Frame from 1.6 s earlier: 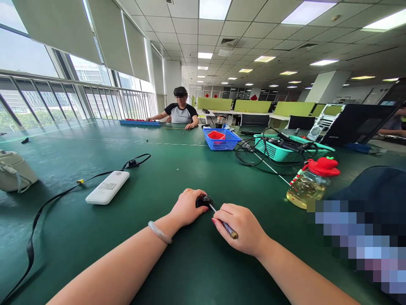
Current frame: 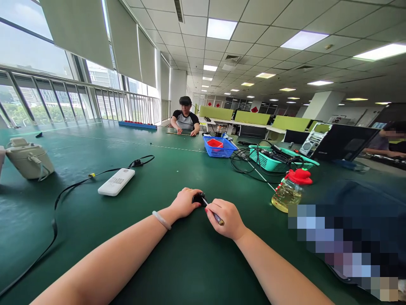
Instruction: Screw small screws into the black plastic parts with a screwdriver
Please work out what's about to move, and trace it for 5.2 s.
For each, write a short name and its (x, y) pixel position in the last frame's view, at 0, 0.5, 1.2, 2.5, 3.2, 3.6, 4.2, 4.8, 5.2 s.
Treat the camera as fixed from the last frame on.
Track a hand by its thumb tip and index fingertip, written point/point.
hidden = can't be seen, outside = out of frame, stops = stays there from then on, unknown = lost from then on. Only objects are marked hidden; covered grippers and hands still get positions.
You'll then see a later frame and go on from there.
small screwdriver: (214, 213) (222, 203) (220, 205) (226, 198) (227, 200) (226, 203) (225, 205) (230, 198) (225, 196)
left hand: (199, 204)/(203, 193) (199, 204)/(203, 194) (202, 207)/(204, 196) (203, 210)/(206, 198) (206, 212)/(207, 199) (206, 213)/(207, 200) (207, 212)/(207, 201) (207, 203)/(209, 193) (197, 197)/(199, 195)
right hand: (208, 209)/(208, 215) (216, 196)/(213, 204) (215, 198)/(212, 206) (222, 191)/(221, 200) (222, 192)/(223, 205) (221, 196)/(221, 209) (219, 199)/(217, 209) (229, 190)/(225, 199) (223, 192)/(220, 195)

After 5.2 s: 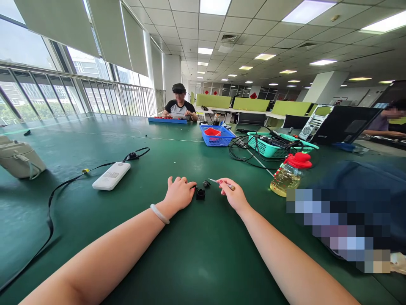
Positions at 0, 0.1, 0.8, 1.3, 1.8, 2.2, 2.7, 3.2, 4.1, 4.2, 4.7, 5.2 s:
black plastic housing: (200, 194) (200, 194) (194, 189) (202, 193) (166, 196) (132, 199) (83, 203) (83, 203) (82, 204) (83, 204) (85, 202) (88, 203)
small black plastic insert: (206, 184) (206, 184) (206, 184) hidden hidden hidden (82, 179) (80, 190) hidden hidden hidden hidden
left hand: (194, 187)/(196, 185) (194, 188)/(194, 187) (196, 191)/(198, 187) (206, 195)/(206, 191) (199, 192)/(204, 191) (150, 206)/(161, 200) (87, 184)/(93, 175) (88, 191)/(90, 184) (86, 196)/(87, 192) (85, 196)/(86, 192) (86, 200)/(88, 192) (75, 194)/(79, 188)
right hand: (219, 180)/(216, 183) (218, 180)/(215, 184) (221, 178)/(216, 187) (225, 175)/(219, 185) (226, 175)/(221, 184) (228, 176)/(221, 184) (226, 175)/(221, 185) (226, 175)/(220, 185) stops

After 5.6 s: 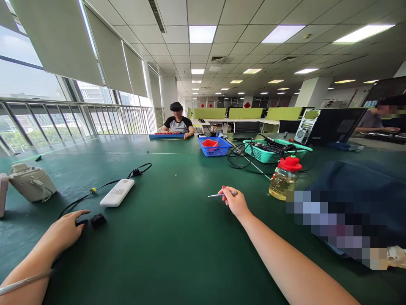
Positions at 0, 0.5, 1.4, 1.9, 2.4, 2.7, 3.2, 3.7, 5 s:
small screwdriver: (223, 195) (222, 195) (223, 196) (223, 195) (222, 194) (222, 192) (223, 197) (219, 204) (213, 218)
black plastic housing: (98, 221) (98, 221) (97, 221) (99, 219) (183, 224) (205, 202) stops
small black plastic insert: (81, 223) (83, 217) (98, 215) (95, 217) hidden hidden hidden hidden hidden
left hand: (83, 219)/(89, 210) (85, 216)/(91, 204) (102, 218)/(106, 204) (102, 219)/(103, 212) (187, 232)/(189, 217) (207, 207)/(210, 201) (205, 207)/(202, 194) (205, 207)/(204, 199) (201, 207)/(204, 199)
right hand: (222, 186)/(219, 195) (222, 186)/(219, 196) (222, 186)/(219, 196) (221, 186)/(219, 196) (219, 188)/(217, 196) (217, 189)/(218, 194) (219, 190)/(221, 202) (212, 199)/(214, 210) (205, 215)/(208, 219)

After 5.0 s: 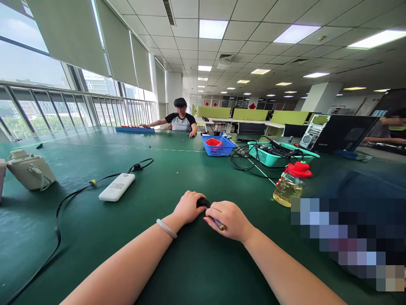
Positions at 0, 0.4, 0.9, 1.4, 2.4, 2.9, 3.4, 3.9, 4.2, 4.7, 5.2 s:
small screwdriver: (216, 220) (211, 224) (211, 221) (206, 228) (214, 212) (211, 218) (212, 218) stops
right hand: (207, 217)/(209, 220) (204, 221)/(208, 224) (200, 226)/(207, 223) (200, 231)/(205, 232) (207, 211)/(209, 217) (201, 229)/(207, 222) (202, 225)/(207, 222) (202, 225)/(207, 222) (202, 225)/(207, 222) (204, 221)/(208, 222) (205, 218)/(209, 222)

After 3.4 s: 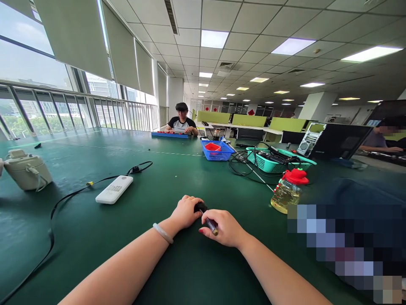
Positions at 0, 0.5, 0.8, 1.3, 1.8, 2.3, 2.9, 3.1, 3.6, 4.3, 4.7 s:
small screwdriver: (209, 223) (209, 222) (209, 223) (210, 221) (211, 221) (212, 222) (212, 222) (212, 222) (213, 220) (214, 223) (203, 237)
right hand: (199, 230)/(205, 227) (199, 230)/(205, 227) (199, 230)/(205, 227) (201, 226)/(206, 227) (203, 223)/(207, 227) (204, 223)/(207, 226) (204, 223)/(207, 227) (204, 223)/(208, 227) (204, 220)/(209, 225) (205, 220)/(211, 229) (196, 236)/(201, 238)

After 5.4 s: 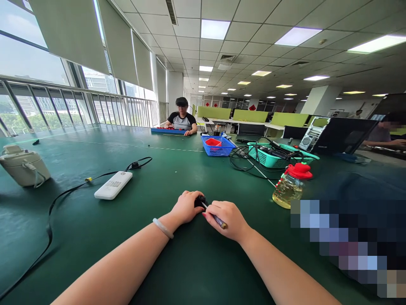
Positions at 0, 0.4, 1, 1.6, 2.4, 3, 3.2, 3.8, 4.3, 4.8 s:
small screwdriver: (216, 218) (222, 202) (225, 192) (220, 204) (222, 202) (218, 210) (215, 215) (219, 207) (220, 203) (230, 192)
left hand: (201, 208)/(203, 198) (202, 209)/(202, 196) (204, 209)/(204, 198) (204, 211)/(204, 200) (203, 213)/(207, 200) (204, 213)/(206, 200) (204, 212)/(205, 200) (204, 213)/(205, 201) (204, 208)/(209, 201) (194, 197)/(196, 195)
right hand: (205, 212)/(209, 220) (214, 197)/(218, 207) (231, 183)/(222, 191) (214, 198)/(216, 211) (219, 198)/(219, 203) (213, 203)/(216, 214) (208, 210)/(210, 219) (214, 201)/(215, 210) (213, 196)/(215, 205) (229, 186)/(228, 193)

